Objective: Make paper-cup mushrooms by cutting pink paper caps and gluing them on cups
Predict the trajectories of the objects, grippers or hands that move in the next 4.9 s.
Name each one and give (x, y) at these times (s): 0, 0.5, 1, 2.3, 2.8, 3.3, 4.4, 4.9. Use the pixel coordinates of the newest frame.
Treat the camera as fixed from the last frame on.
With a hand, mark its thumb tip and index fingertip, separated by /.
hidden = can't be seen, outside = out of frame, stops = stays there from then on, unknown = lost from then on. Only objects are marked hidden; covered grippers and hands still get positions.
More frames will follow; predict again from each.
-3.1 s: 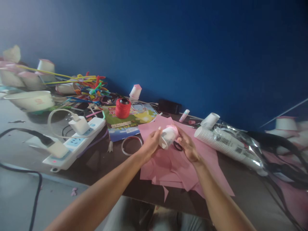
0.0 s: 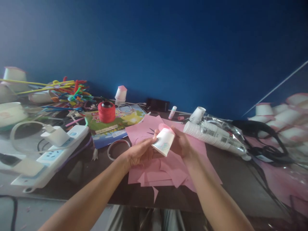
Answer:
white paper cup: (164, 142) (163, 144) (165, 196) (162, 122) (173, 133) (159, 130) (164, 140) (164, 140)
pink paper mushroom cap: (165, 128) (176, 125) (174, 127) (180, 124) (186, 122) (174, 124) hidden hidden
black smartphone: (157, 105) (157, 105) (157, 105) (157, 105) (157, 105) (157, 105) (157, 105) (151, 107)
left hand: (157, 138)/(165, 139) (160, 145)/(168, 135) (164, 152)/(170, 140) (159, 118)/(158, 117) (174, 141)/(174, 130) (160, 136)/(157, 124) (147, 122)/(153, 125) (149, 124)/(153, 124)
right hand: (172, 125)/(162, 128) (176, 125)/(169, 123) (176, 126)/(168, 125) (180, 124)/(177, 121) (190, 122)/(181, 121) (178, 125)/(177, 124) (160, 99)/(158, 96) (154, 106)/(154, 103)

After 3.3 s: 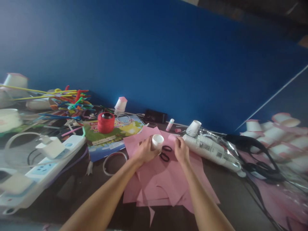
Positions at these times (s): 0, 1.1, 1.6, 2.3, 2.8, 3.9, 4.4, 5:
white paper cup: (157, 143) (163, 153) stops
black smartphone: (156, 116) (156, 116) (150, 118) (147, 111) (129, 119) (134, 114) (135, 113) (134, 117)
left hand: (159, 149)/(155, 136) (147, 135)/(152, 137) (148, 137)/(151, 136) (139, 131)/(131, 121) (126, 127)/(127, 127) (122, 124)/(127, 128) (122, 124)/(126, 128) (120, 124)/(124, 128)
right hand: (176, 138)/(175, 137) (160, 111)/(157, 109) (153, 117)/(153, 115) (141, 114)/(143, 116) (127, 110)/(118, 106) (137, 121)/(141, 113) (137, 123)/(136, 115) (140, 119)/(132, 118)

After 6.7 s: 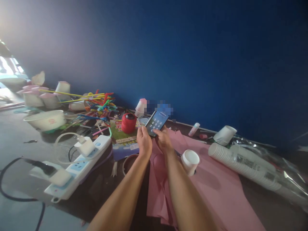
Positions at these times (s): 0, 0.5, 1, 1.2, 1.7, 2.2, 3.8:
black smartphone: (157, 121) (158, 121) (161, 123) (158, 121) (160, 122) (157, 122) (165, 126)
right hand: (154, 129)/(156, 123) (157, 126)/(157, 121) (160, 124)/(157, 122) (155, 128)/(155, 122) (159, 124)/(157, 122) (157, 129)/(155, 126) (171, 112)/(173, 118)

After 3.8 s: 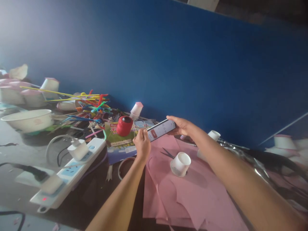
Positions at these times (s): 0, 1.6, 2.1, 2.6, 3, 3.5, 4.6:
black smartphone: (161, 130) hidden hidden (168, 124) (168, 122) (167, 123) (174, 122)
left hand: (145, 130)/(148, 132) (155, 135)/(154, 132) (156, 136)/(155, 132) (159, 138)/(158, 134) (159, 138)/(158, 134) (160, 138)/(158, 135) (171, 135)/(170, 134)

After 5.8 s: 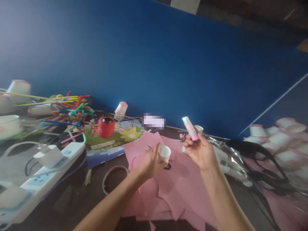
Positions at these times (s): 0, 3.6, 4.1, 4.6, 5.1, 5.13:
white paper cup: (164, 155) hidden (164, 160) (167, 163) stops
pink and white glue stick: (190, 128) (193, 130) (192, 136) (186, 146) (176, 152) (175, 152)
right hand: (196, 131)/(192, 125) (189, 131)/(192, 127) (193, 136)/(193, 134) (188, 144)/(186, 139) (173, 153)/(173, 150) (173, 153)/(173, 150)

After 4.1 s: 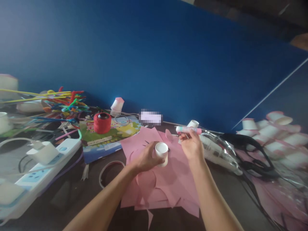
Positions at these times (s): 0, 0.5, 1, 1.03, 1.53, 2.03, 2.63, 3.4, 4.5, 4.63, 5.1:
white paper cup: (162, 153) (164, 157) (164, 158) (164, 158) (164, 158) (163, 158) (164, 158) (165, 158) stops
pink and white glue stick: (189, 130) (182, 139) (172, 145) (172, 145) (171, 146) (169, 151) (156, 160) (172, 144) (178, 143) stops
left hand: (164, 160)/(163, 146) (166, 164)/(167, 152) (165, 166)/(165, 154) (165, 166)/(165, 154) (165, 166)/(166, 154) (165, 166)/(166, 153) (164, 163)/(164, 161) (166, 166)/(165, 153) (169, 171)/(165, 152) (170, 172)/(165, 152) (170, 172)/(168, 151)
right hand: (190, 129)/(190, 128) (185, 138)/(182, 133) (170, 146)/(170, 144) (170, 146)/(170, 144) (168, 150)/(167, 145) (169, 153)/(165, 149) (157, 162)/(152, 152) (172, 142)/(172, 138) unknown

